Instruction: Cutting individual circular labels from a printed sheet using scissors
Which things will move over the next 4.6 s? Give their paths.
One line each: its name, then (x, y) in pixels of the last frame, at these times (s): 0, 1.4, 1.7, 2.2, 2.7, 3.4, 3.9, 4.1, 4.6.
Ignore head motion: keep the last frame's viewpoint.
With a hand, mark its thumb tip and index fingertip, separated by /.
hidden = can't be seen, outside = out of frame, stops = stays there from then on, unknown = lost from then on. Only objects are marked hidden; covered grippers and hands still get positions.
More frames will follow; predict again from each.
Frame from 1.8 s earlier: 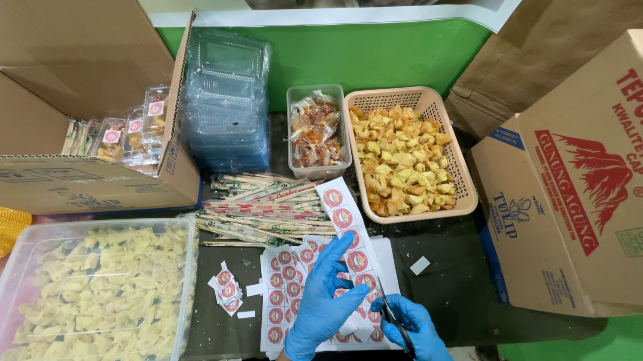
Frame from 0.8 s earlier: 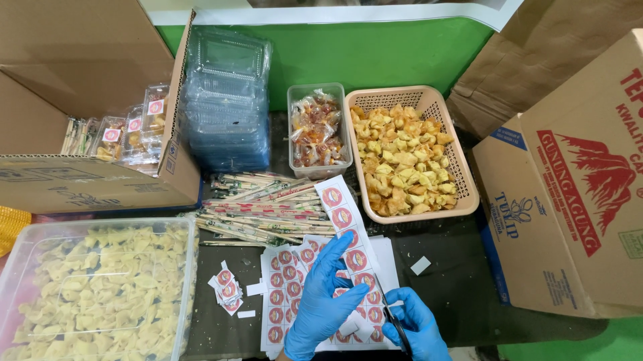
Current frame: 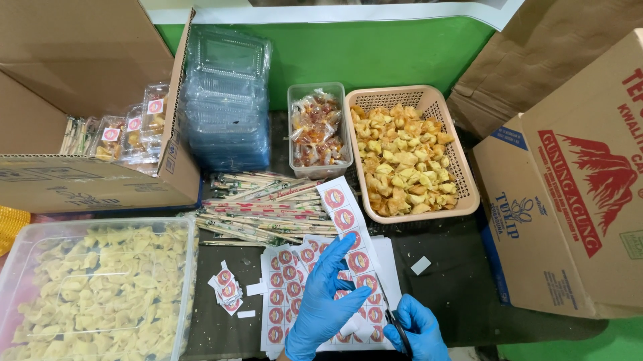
strip of round red labels: (357, 254) (363, 257) (364, 258) (366, 260) (369, 262) (371, 265) (374, 267) stops
left hand: (369, 286)/(351, 237) (376, 294)/(358, 243) (375, 295)/(359, 243) (379, 297)/(362, 246) (379, 298)/(365, 247) (383, 302)/(369, 250) (386, 305)/(374, 251) stops
right hand: (391, 318)/(405, 322) (391, 314)/(407, 324) (391, 314)/(407, 322) (390, 313)/(410, 322) (391, 313)/(411, 322) (393, 310)/(408, 320) (399, 307)/(406, 314) stops

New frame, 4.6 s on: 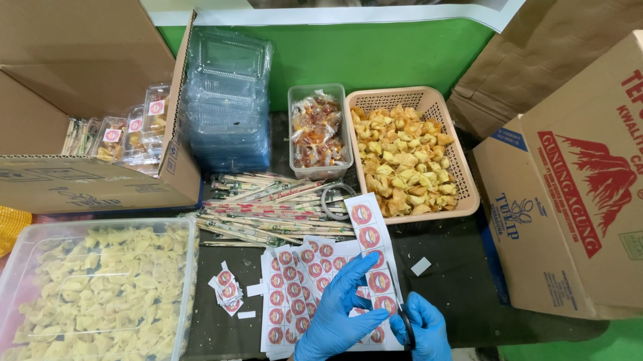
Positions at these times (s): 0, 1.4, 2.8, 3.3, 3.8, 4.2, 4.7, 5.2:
strip of round red labels: (377, 272) (380, 276) (384, 282) (373, 285) (375, 288) (378, 292) (380, 295) (382, 298)
left hand: (387, 309)/(375, 256) (391, 316)/(379, 261) (394, 325)/(385, 268) (374, 279)/(370, 253) (376, 282)/(370, 253) (381, 287)/(374, 256) (384, 289)/(376, 258) (387, 294)/(380, 262)
right hand: (400, 307)/(407, 316) (406, 303)/(406, 291) (402, 308)/(408, 310) (395, 308)/(411, 323) (396, 307)/(412, 323) (391, 313)/(415, 326) (393, 312)/(412, 323) (394, 310)/(400, 315)

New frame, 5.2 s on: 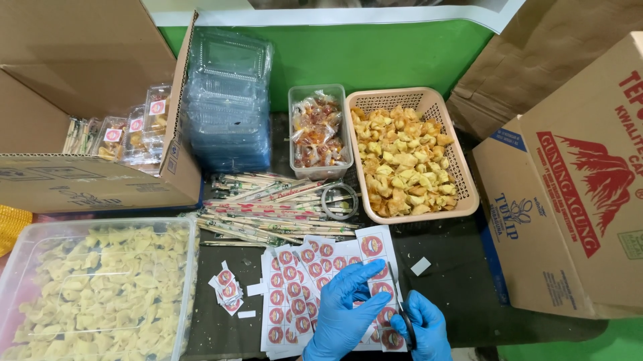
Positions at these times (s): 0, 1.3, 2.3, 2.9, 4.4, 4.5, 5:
black-handled scissors: (402, 311) (404, 308) (404, 308) (401, 311) (415, 305) (416, 305) (425, 296)
strip of round red labels: (383, 296) (387, 302) (388, 306) (384, 310) (402, 317) (404, 316) (415, 314)
left hand: (387, 292)/(380, 260) (393, 300)/(385, 269) (389, 296)/(383, 265) (381, 279)/(376, 253) (404, 291)/(399, 263) (406, 289)/(401, 262) (419, 289)/(415, 264)
right hand: (394, 309)/(400, 313) (402, 303)/(414, 320) (402, 303)/(404, 309) (394, 311)/(414, 322) (405, 306)/(419, 315) (407, 306)/(422, 316) (420, 296)/(419, 297)

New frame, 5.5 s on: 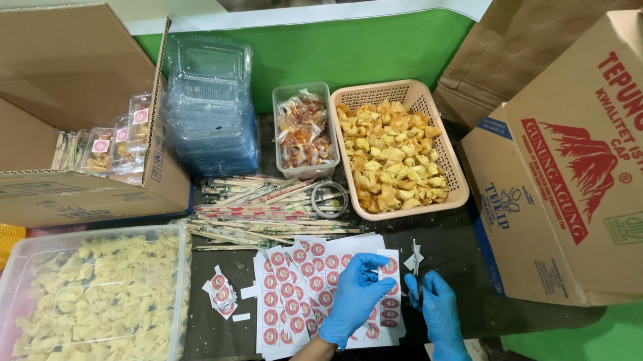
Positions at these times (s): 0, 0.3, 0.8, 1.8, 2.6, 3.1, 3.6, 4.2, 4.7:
black-handled scissors: (417, 275) (413, 274) (404, 290) (393, 306) stops
strip of round red labels: (389, 296) (372, 287) (359, 281) (352, 284) stops
left hand: (391, 280)/(385, 263) (370, 272)/(344, 230) (361, 267)/(349, 281) (366, 277)/(362, 296) (368, 276)/(361, 297) (365, 275)/(369, 285) (365, 275)/(368, 287) stops
right hand: (409, 277)/(422, 295) (408, 274)/(409, 280) (399, 301)/(396, 283) (393, 320)/(383, 303) (393, 320)/(384, 302) stops

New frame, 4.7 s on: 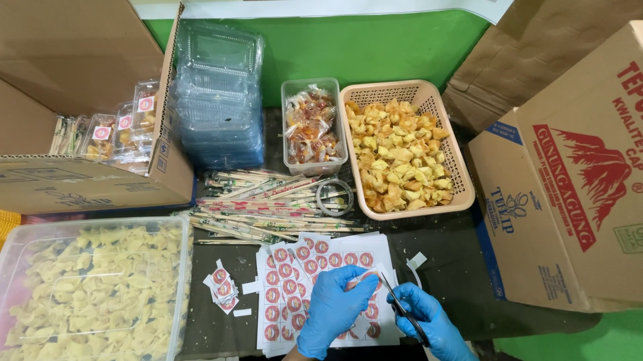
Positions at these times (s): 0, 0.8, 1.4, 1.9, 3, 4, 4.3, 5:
black-handled scissors: (398, 305) (401, 304) (418, 300) (426, 293) (417, 292) (380, 298) (381, 298) (415, 312)
strip of round red labels: (359, 280) (366, 278) (396, 282) (379, 270) (346, 251) (351, 271) (356, 275) (349, 281)
left hand: (375, 274)/(374, 289) (382, 274)/(377, 292) (406, 280)/(392, 296) (377, 264)/(372, 276) (341, 254)/(337, 269) (372, 273)/(354, 297) (372, 279)/(356, 293) (368, 276)/(379, 285)
right hand: (395, 319)/(390, 298) (397, 313)/(398, 297) (413, 306)/(412, 297) (435, 285)/(418, 290) (436, 301)/(399, 294) (388, 313)/(367, 279) (391, 314)/(369, 284) (447, 314)/(409, 335)

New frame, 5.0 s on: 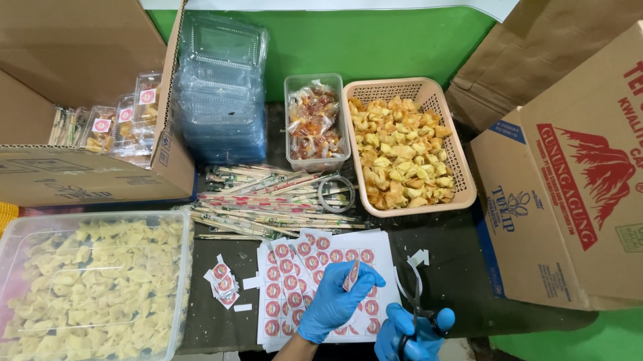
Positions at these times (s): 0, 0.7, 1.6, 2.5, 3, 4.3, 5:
black-handled scissors: (417, 309) (394, 312) (428, 273) (369, 288) (378, 283) (386, 306) (387, 308)
strip of round red labels: (352, 277) (355, 272) (334, 248) (334, 259) (334, 258) (361, 272) (361, 273)
left hand: (372, 273)/(382, 282) (377, 278)/(383, 278) (350, 255)/(355, 247) (338, 267)/(327, 252) (340, 265)/(326, 251) (363, 272)/(339, 289) (365, 272)/(344, 290)
right hand: (449, 311)/(411, 332) (410, 313)/(375, 305) (421, 278)/(414, 268) (357, 291)/(355, 273) (369, 281)/(369, 266) (376, 309)/(367, 297) (379, 312)/(367, 297)

